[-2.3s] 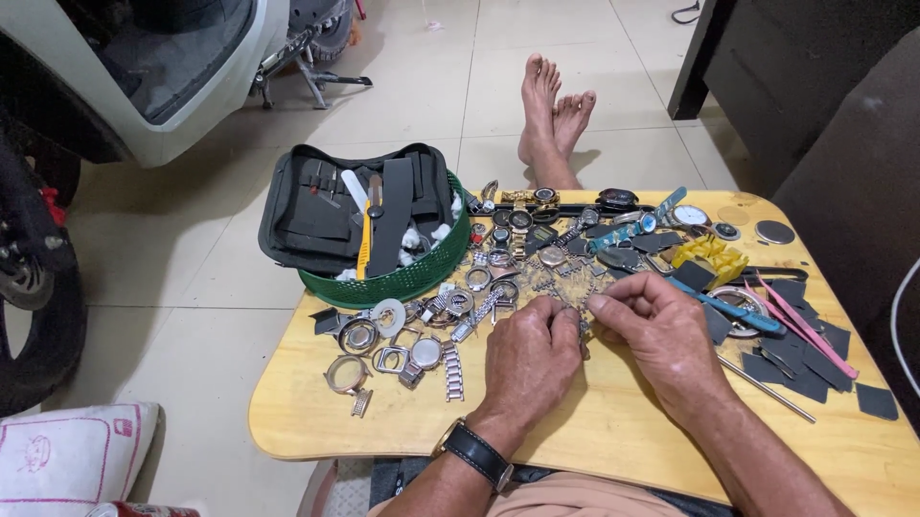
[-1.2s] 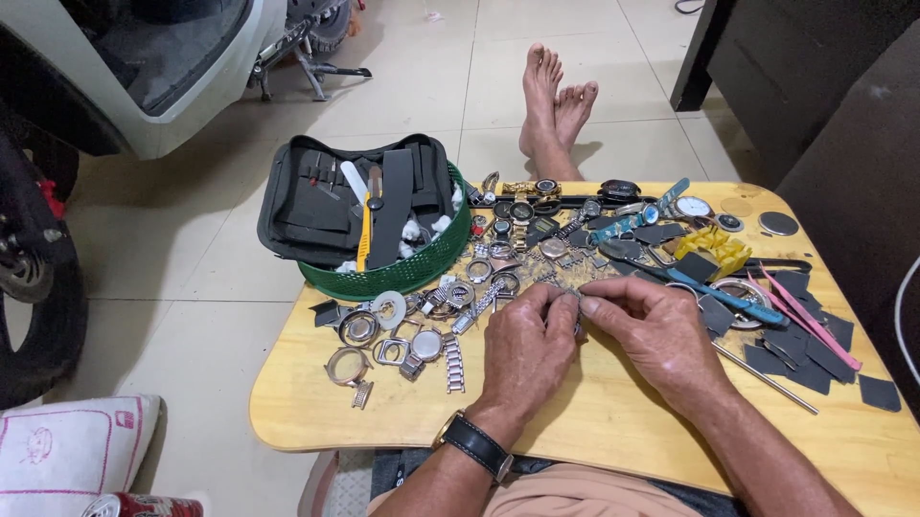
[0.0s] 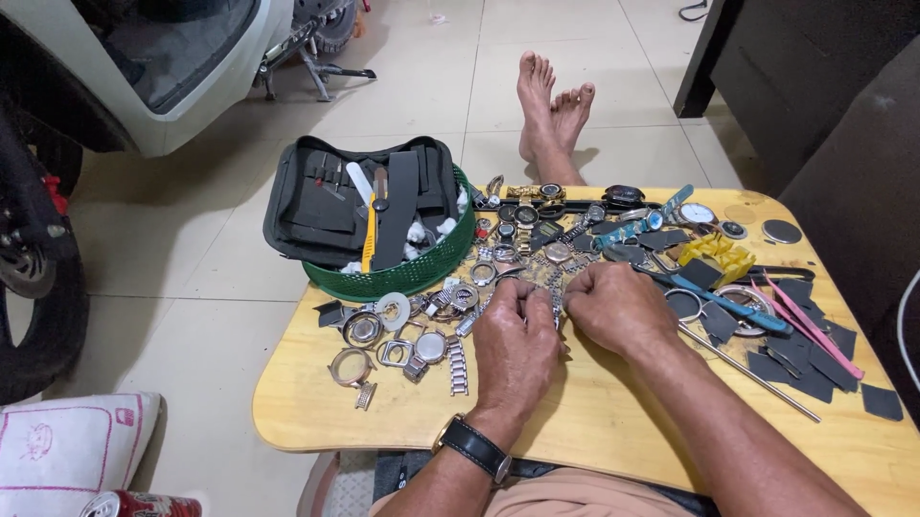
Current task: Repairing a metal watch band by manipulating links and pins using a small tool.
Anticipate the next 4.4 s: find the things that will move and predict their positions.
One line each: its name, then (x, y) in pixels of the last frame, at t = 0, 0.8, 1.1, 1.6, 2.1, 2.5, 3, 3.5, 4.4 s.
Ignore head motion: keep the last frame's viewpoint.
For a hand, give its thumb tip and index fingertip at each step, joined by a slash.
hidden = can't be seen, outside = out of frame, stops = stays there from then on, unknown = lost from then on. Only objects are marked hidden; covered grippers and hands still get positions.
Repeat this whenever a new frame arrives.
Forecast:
left hand: (536, 294)/(548, 299) (535, 291)/(546, 292) (534, 291)/(545, 292) (531, 290)/(542, 292) (533, 290)/(546, 293) (530, 291)/(543, 293) (543, 291)/(553, 297) (557, 289)/(567, 299) (553, 292)/(567, 304)
right hand: (572, 306)/(570, 307) (573, 305)/(570, 310) (582, 305)/(580, 305) (573, 309)/(570, 317) (580, 315)/(574, 314) (578, 314)/(577, 320) (606, 300)/(587, 267) (598, 295)/(608, 274) (604, 299)/(611, 278)

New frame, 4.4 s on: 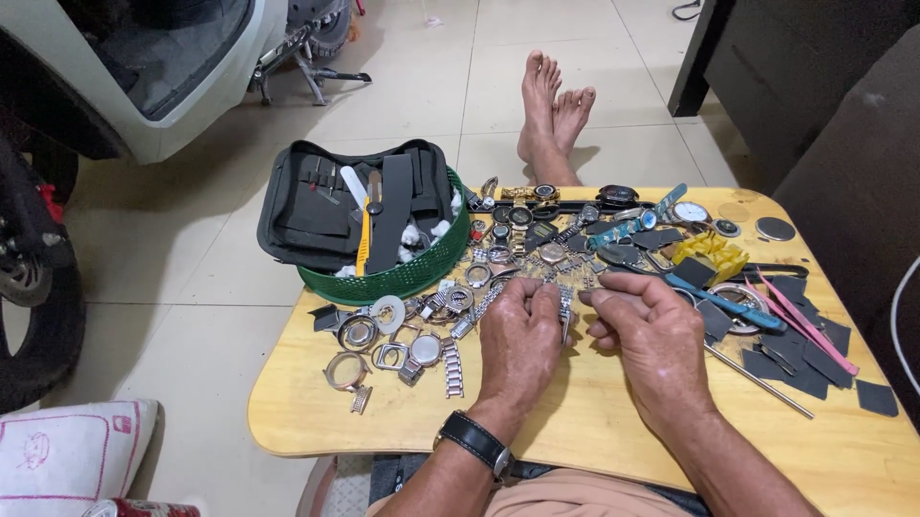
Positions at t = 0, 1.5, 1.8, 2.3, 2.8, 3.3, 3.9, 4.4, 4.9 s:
right hand: (596, 299)/(603, 278) (583, 311)/(591, 289) (582, 312)/(581, 297) (596, 309)/(593, 277) (596, 299)/(608, 283) (576, 317)/(589, 296) (588, 302)/(604, 287) (588, 303)/(604, 287) (587, 308)/(598, 293)

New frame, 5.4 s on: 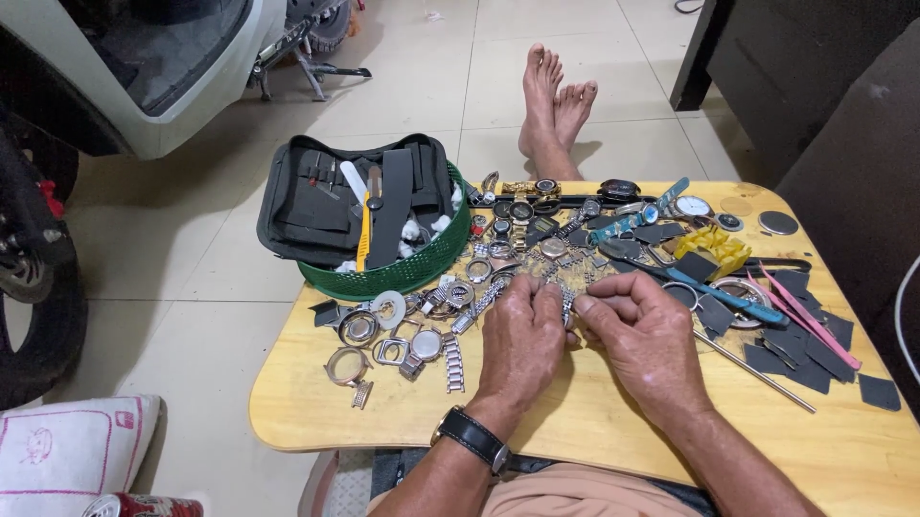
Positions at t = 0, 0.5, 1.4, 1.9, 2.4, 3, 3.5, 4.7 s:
silver metal watch band with case: (568, 307) (567, 307) (569, 313) (573, 306) (578, 320) (578, 322) (578, 323) (569, 322)
small thin metal hammer: (733, 359) (733, 359) (733, 359) (733, 359) (713, 341) (714, 348) (695, 355) (702, 348)
left hand: (553, 293)/(565, 308) (555, 291)/(567, 309) (561, 296)/(569, 313) (584, 319)/(583, 298) (585, 321)/(582, 324) (587, 324)/(584, 323) (587, 328)/(583, 324) (584, 319)/(585, 314)
right hand: (584, 306)/(597, 291) (582, 307)/(590, 285) (590, 310)/(597, 288) (600, 310)/(593, 292) (684, 315)/(700, 309) (671, 329)/(675, 333) (658, 339)/(665, 334) (667, 327)/(675, 327)

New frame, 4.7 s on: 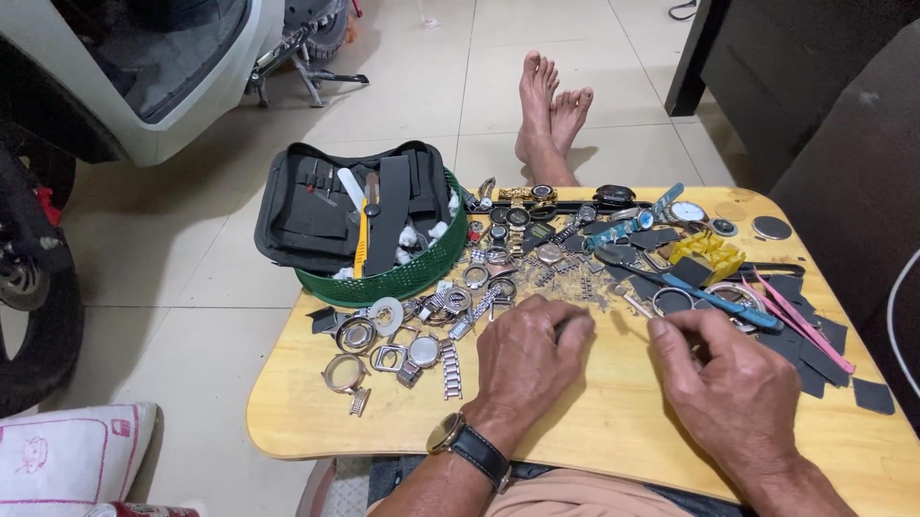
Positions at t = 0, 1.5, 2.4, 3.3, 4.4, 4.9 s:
silver metal watch band with case: (566, 327) (574, 302) (551, 305) (560, 317) (562, 315) (574, 314)
small thin metal hammer: (699, 353) (748, 363) stops
left hand: (581, 325)/(582, 319) (566, 311)/(573, 275) (524, 301)/(522, 273) (552, 302)/(561, 314) (551, 299)/(562, 306) (568, 311)/(576, 321)
right hand: (664, 332)/(671, 332) (577, 313)/(576, 301) (584, 324)/(589, 304) (589, 308)/(589, 305) (603, 291)/(593, 300) (593, 298)/(586, 313)

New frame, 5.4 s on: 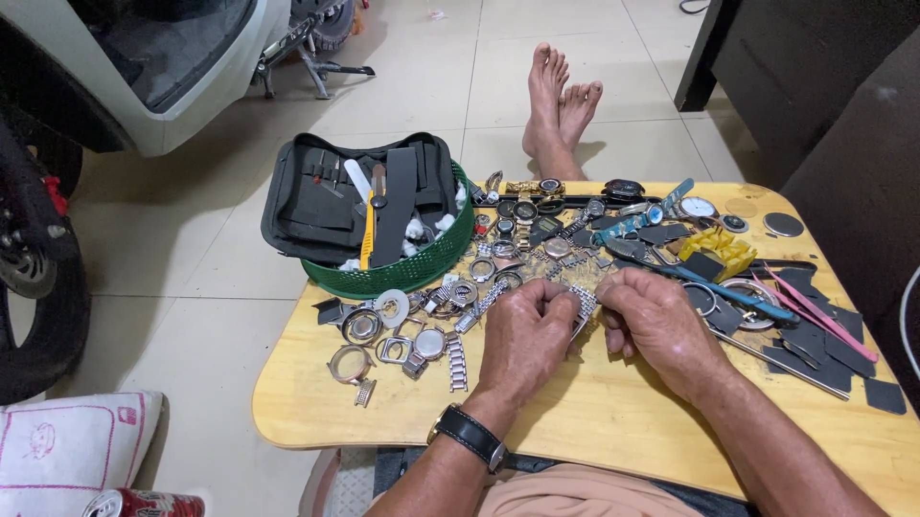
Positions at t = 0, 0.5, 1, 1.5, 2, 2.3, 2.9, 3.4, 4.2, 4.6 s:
silver metal watch band with case: (581, 309) (582, 308) (584, 311) (578, 317) (570, 311) stops
left hand: (575, 305)/(583, 315) (571, 303)/(579, 313) (577, 299)/(581, 312) (569, 305)/(577, 312) (558, 301)/(565, 309) (552, 298)/(560, 305) stops
right hand: (602, 295)/(599, 308) (604, 290)/(605, 308) (599, 294)/(603, 313) (599, 299)/(598, 312) (606, 290)/(619, 259) (601, 304)/(599, 287) (596, 304)/(606, 273) (602, 312)/(593, 295) (593, 297)/(594, 284) (593, 299)/(599, 287)

